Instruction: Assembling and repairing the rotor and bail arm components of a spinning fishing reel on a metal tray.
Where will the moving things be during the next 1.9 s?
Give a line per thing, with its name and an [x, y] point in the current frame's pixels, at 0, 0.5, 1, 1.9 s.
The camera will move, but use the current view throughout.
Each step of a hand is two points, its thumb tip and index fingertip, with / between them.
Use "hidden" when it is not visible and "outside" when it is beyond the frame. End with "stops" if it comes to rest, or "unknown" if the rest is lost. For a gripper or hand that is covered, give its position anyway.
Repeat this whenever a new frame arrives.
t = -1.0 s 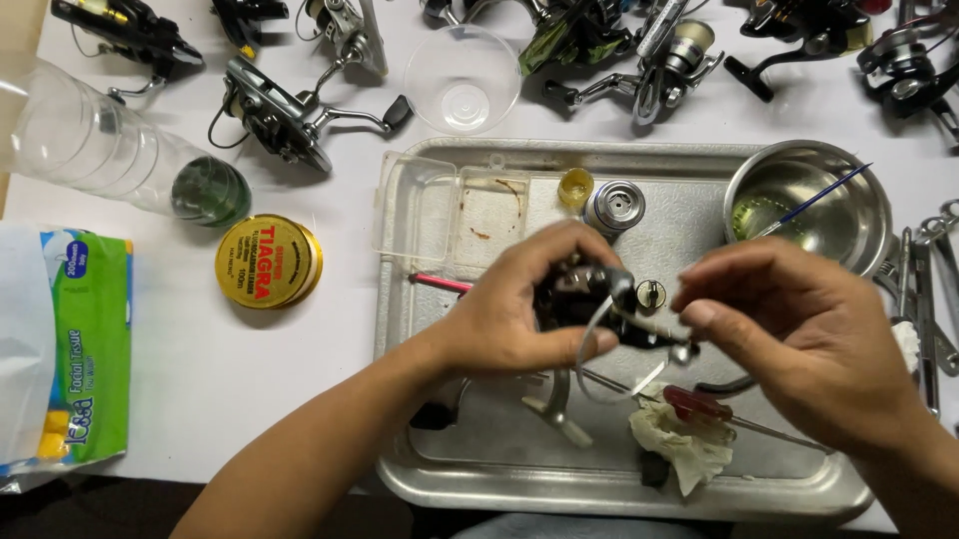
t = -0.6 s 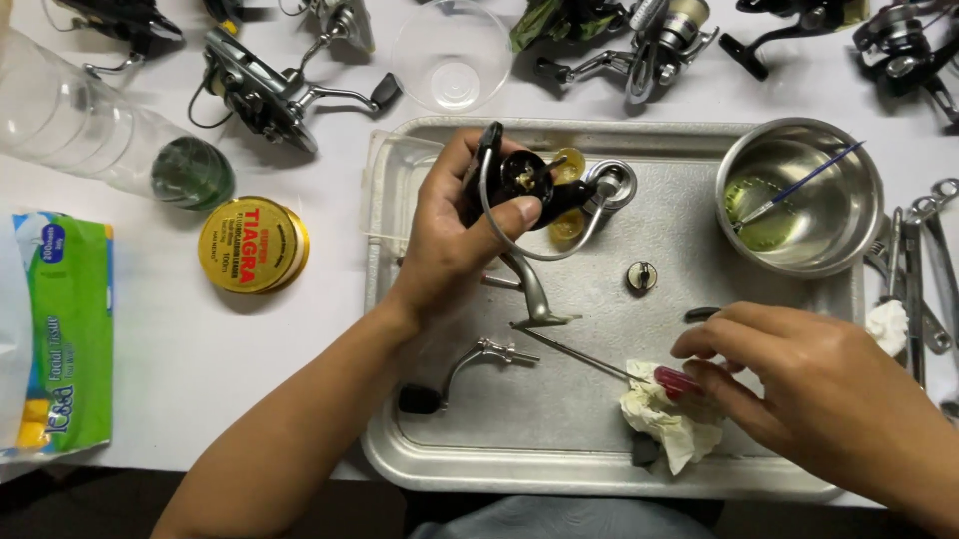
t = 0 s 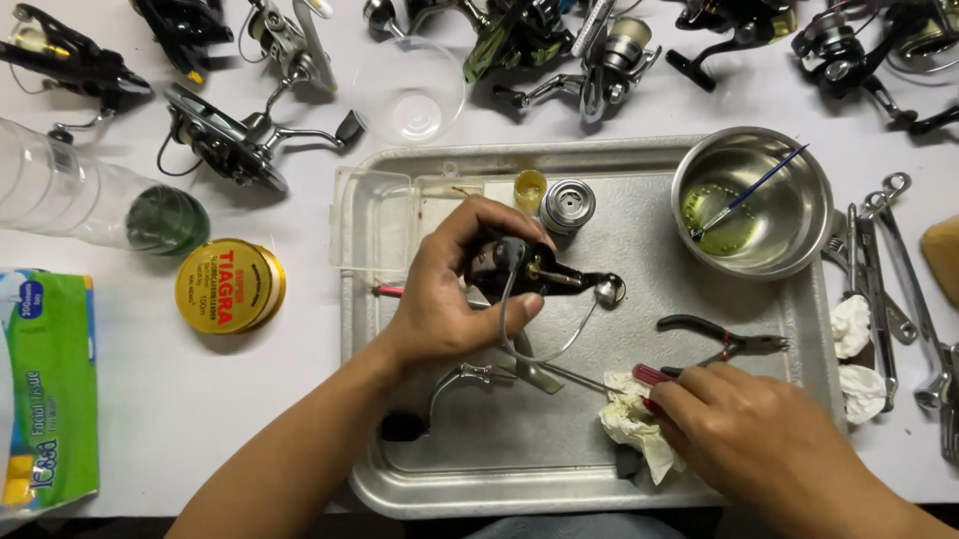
long red-handled screwdriver: [637, 397] [773, 414] [739, 431] [704, 348]
crumpled stained white tissue: [635, 424] [765, 424] [727, 397] [692, 312]
right hand: [654, 414]/[668, 400] [864, 437]/[843, 403] [801, 445]/[783, 417] [704, 392]/[703, 302]

